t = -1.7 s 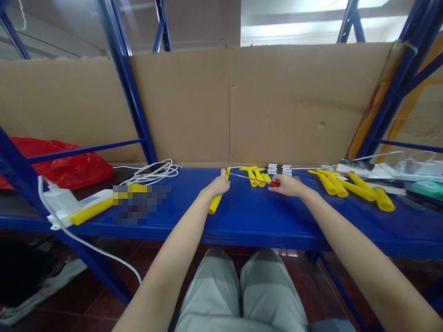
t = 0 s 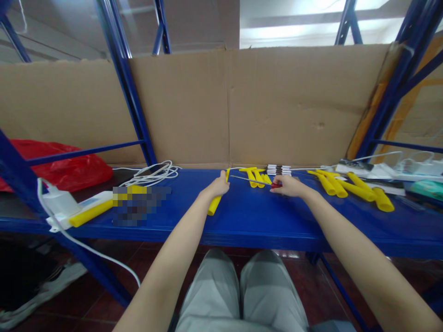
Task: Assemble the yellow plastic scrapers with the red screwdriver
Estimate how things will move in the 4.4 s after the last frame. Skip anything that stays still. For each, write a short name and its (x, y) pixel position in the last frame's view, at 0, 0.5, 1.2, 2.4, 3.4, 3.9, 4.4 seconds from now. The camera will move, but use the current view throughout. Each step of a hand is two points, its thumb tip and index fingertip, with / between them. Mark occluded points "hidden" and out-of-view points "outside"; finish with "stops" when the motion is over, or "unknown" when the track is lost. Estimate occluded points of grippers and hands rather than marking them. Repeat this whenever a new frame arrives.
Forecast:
red-handled screwdriver: (262, 184) (263, 189) (263, 187) (264, 190) (270, 191) stops
yellow plastic scraper: (218, 199) (218, 198) (219, 195) (219, 195) (231, 198) stops
left hand: (229, 183)/(226, 176) (229, 182)/(227, 175) (230, 183)/(227, 174) (230, 182)/(228, 174) (250, 185)/(247, 178) (249, 183)/(247, 176) (248, 182)/(248, 174)
right hand: (271, 190)/(276, 188) (272, 196)/(276, 192) (271, 194)/(275, 191) (271, 195)/(271, 191) (249, 187)/(246, 186) (263, 175)/(264, 177) (290, 180)/(291, 182)

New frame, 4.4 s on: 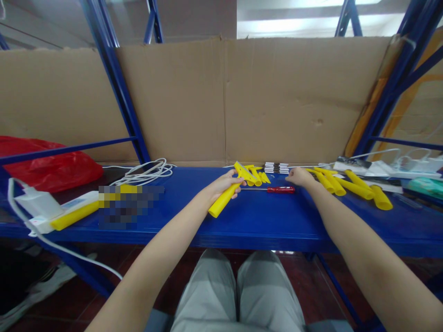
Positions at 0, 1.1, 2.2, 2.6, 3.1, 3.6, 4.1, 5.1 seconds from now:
yellow plastic scraper: (226, 196) (258, 180) (229, 163) (228, 181) (235, 185) (234, 182) (229, 183) (230, 183)
metal scraper blade: hidden hidden hidden (254, 178) (260, 178) (263, 171) (281, 164) (296, 178)
left hand: (244, 180)/(245, 172) (271, 170)/(277, 168) (239, 155)/(242, 142) (238, 177)/(249, 171) (247, 185)/(259, 178) (247, 182)/(257, 172) (241, 180)/(250, 171) (242, 182)/(252, 173)
right hand: (288, 177)/(289, 180) (275, 164)/(274, 169) (276, 181)/(269, 184) (276, 177)/(269, 175) (262, 176)/(256, 176) (264, 172)/(259, 173) (281, 161)/(277, 162) (296, 180)/(296, 177)

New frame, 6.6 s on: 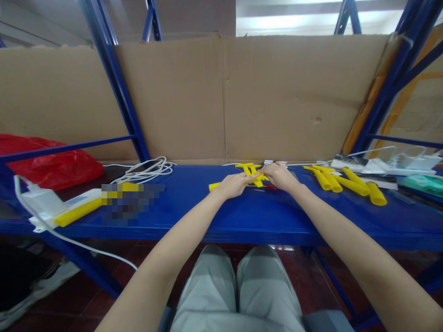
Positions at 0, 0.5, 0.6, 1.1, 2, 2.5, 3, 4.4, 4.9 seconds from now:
yellow plastic scraper: (235, 183) (227, 181) (227, 181) (225, 182) (226, 181) (240, 175) (249, 168) (239, 172) (240, 170)
small yellow clamp plate: (258, 179) (269, 171) (270, 172) (263, 174) stops
left hand: (246, 183)/(257, 174) (238, 181)/(247, 173) (239, 181)/(247, 173) (239, 181)/(246, 173) (235, 183)/(239, 169) (238, 181)/(240, 171) (243, 178)/(246, 167) (237, 177)/(238, 170) (240, 180)/(244, 174)
right hand: (265, 173)/(259, 174) (272, 170)/(269, 170) (271, 171)/(269, 171) (266, 173)/(263, 175) (267, 172)/(263, 172) (251, 179)/(252, 179) (275, 160)/(274, 160) (270, 173)/(266, 175) (281, 167)/(278, 168)

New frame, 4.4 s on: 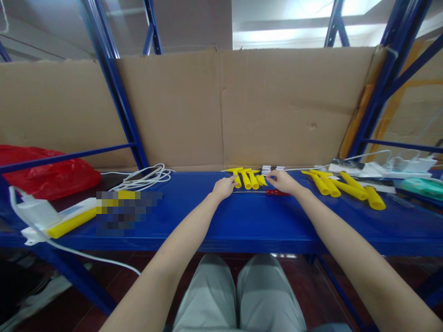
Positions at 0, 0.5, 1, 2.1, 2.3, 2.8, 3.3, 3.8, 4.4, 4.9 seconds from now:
yellow plastic scraper: (320, 184) (320, 184) (322, 182) (252, 166) (245, 173) (247, 180) (245, 182) (245, 181) (244, 188) (221, 194)
left hand: (236, 183)/(236, 176) (238, 186)/(242, 180) (239, 185)/(242, 178) (226, 172)/(230, 167) (219, 173)/(226, 171) (225, 179)/(228, 176) (227, 181)/(227, 179) (230, 175)/(231, 175) (241, 173)/(234, 163) (230, 179)/(232, 177)
right hand: (268, 179)/(265, 181) (279, 172)/(276, 174) (306, 182)/(306, 177) (262, 176)/(258, 164) (255, 183)/(248, 172) (258, 189)/(248, 178) (252, 191)/(248, 183) (254, 191)/(251, 186) (242, 194)/(246, 194) (256, 187)/(255, 189)

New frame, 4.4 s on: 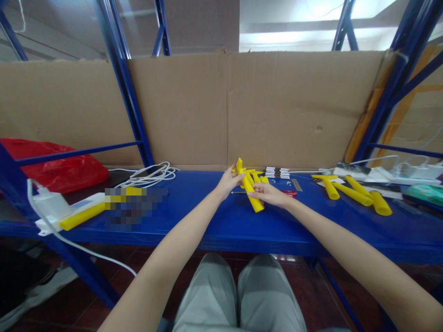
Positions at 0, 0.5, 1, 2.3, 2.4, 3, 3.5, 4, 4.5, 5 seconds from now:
red-handled screwdriver: (289, 194) (289, 194) (263, 192) (263, 187) stops
yellow plastic scraper: (248, 188) (226, 194) (217, 196) (215, 196) (215, 197) (218, 198) stops
left hand: (246, 173)/(239, 163) (234, 179)/(236, 177) (229, 184)/(229, 182) (227, 186)/(226, 185) stops
right hand: (246, 194)/(250, 195) (260, 188)/(259, 190) (266, 196)/(266, 194) (266, 189)/(269, 189) (266, 189)/(269, 188) (267, 189)/(270, 188) (267, 188)/(269, 185) (264, 188)/(266, 189) (263, 186)/(267, 186) (271, 184)/(269, 183)

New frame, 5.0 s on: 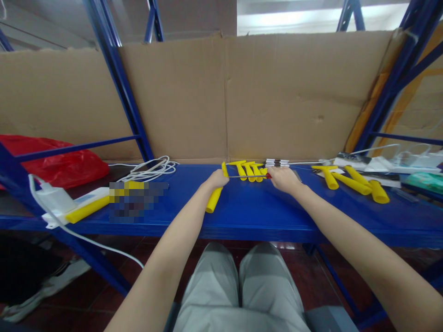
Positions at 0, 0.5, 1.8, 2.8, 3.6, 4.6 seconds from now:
left hand: (227, 181)/(228, 180) (227, 178)/(228, 179) (230, 173)/(230, 178) stops
right hand: (271, 176)/(269, 175) (263, 180)/(266, 180) stops

